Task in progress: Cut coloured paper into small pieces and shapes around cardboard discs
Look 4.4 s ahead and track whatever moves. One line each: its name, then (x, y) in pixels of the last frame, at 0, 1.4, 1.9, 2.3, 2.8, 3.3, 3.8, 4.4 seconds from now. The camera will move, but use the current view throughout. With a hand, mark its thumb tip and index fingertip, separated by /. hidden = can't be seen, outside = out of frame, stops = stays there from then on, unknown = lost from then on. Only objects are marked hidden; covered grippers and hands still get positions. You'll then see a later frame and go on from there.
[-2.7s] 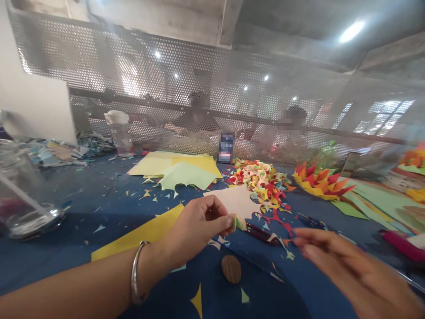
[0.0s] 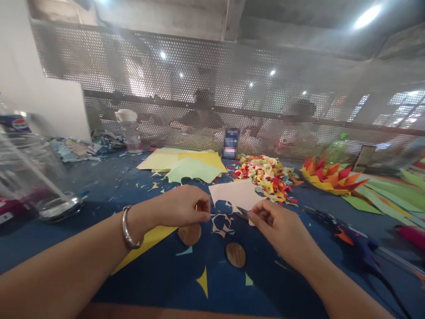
dark red thread snips: (250, 214) (257, 216) (255, 217) (256, 208) (257, 198) (251, 188) (248, 182) (251, 180)
long yellow paper sheet: (150, 240) (150, 240) (150, 240) (150, 240) (152, 232) (157, 218) (218, 187) (216, 177)
left hand: (211, 216)/(207, 218) (191, 214)/(173, 203) (191, 221)/(177, 202) unknown
right hand: (251, 214)/(253, 222) (266, 221)/(266, 226) (262, 220)/(264, 226) (262, 213)/(267, 219) (258, 196)/(266, 202) (253, 186)/(256, 186) (244, 184)/(245, 182) (252, 176)/(249, 183)

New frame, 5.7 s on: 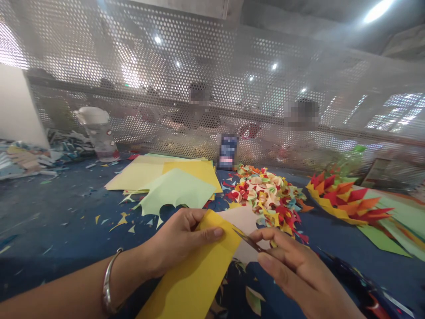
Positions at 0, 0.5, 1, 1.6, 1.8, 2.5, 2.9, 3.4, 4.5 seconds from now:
dark red thread snips: (254, 243) (254, 244) (253, 247) (251, 249) (251, 250) (250, 252) (250, 253) (248, 255) (246, 262)
long yellow paper sheet: (193, 270) (194, 271) (196, 276) (198, 280) (198, 281) (205, 284) (210, 282) (211, 286) (217, 292)
left hand: (226, 231)/(228, 238) (226, 230)/(228, 240) (229, 236)/(228, 249) (231, 242)/(230, 253) (232, 242)/(231, 255) (233, 250)/(235, 259) (236, 253)/(238, 262) (236, 261)/(241, 261) (241, 276)/(242, 279)
right hand: (258, 250)/(251, 244) (257, 251)/(252, 248) (257, 253)/(247, 251) (254, 255)/(248, 254) (255, 255)/(249, 254) (254, 257)/(249, 256) (253, 258)/(248, 260) (252, 260)/(244, 257) (248, 268)/(239, 263)

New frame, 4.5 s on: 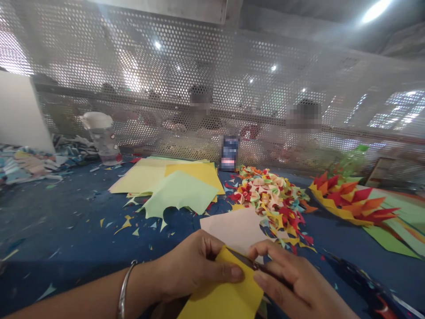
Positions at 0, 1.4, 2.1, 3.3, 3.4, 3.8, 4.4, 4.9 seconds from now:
dark red thread snips: (251, 264) (251, 267) (261, 253) (268, 260) (269, 261) (273, 268) (281, 284) (281, 284)
long yellow paper sheet: (224, 295) (224, 302) outside stops
thin yellow paper strip: hidden (241, 251) (207, 232) (243, 241) (246, 244) (260, 263) (259, 250) (258, 246)
left hand: (248, 278)/(248, 282) (245, 280)/(247, 286) (221, 239)/(222, 239) (243, 223)/(239, 222) (246, 224)/(240, 216) (261, 241)/(247, 219) (265, 251)/(255, 222) (265, 264)/(255, 223)
right hand: (253, 270)/(245, 265) (254, 269)/(245, 263) (256, 259)/(254, 251) (270, 261)/(273, 247) (271, 255)/(272, 239) (270, 270)/(255, 261) (269, 251)/(266, 259) (267, 249)/(268, 254)

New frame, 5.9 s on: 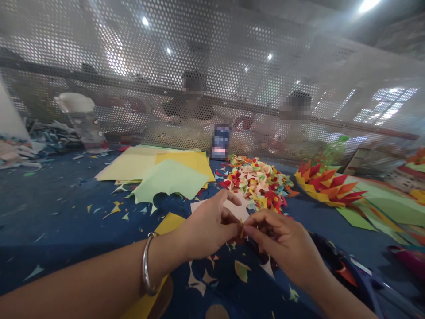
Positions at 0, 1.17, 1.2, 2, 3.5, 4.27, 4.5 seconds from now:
thin yellow paper strip: (242, 230) (242, 230) (242, 229) (244, 230) (248, 222) (248, 218) (248, 217)
left hand: (245, 229)/(240, 208) (239, 233)/(247, 209) (240, 231)/(246, 209) (241, 240)/(239, 239) (256, 226)/(244, 225) stops
right hand: (247, 226)/(246, 235) (243, 228)/(246, 236) (243, 227)/(246, 237) (245, 223)/(250, 233) (249, 217)/(251, 229) (248, 218)/(249, 228) (247, 220)/(246, 223)

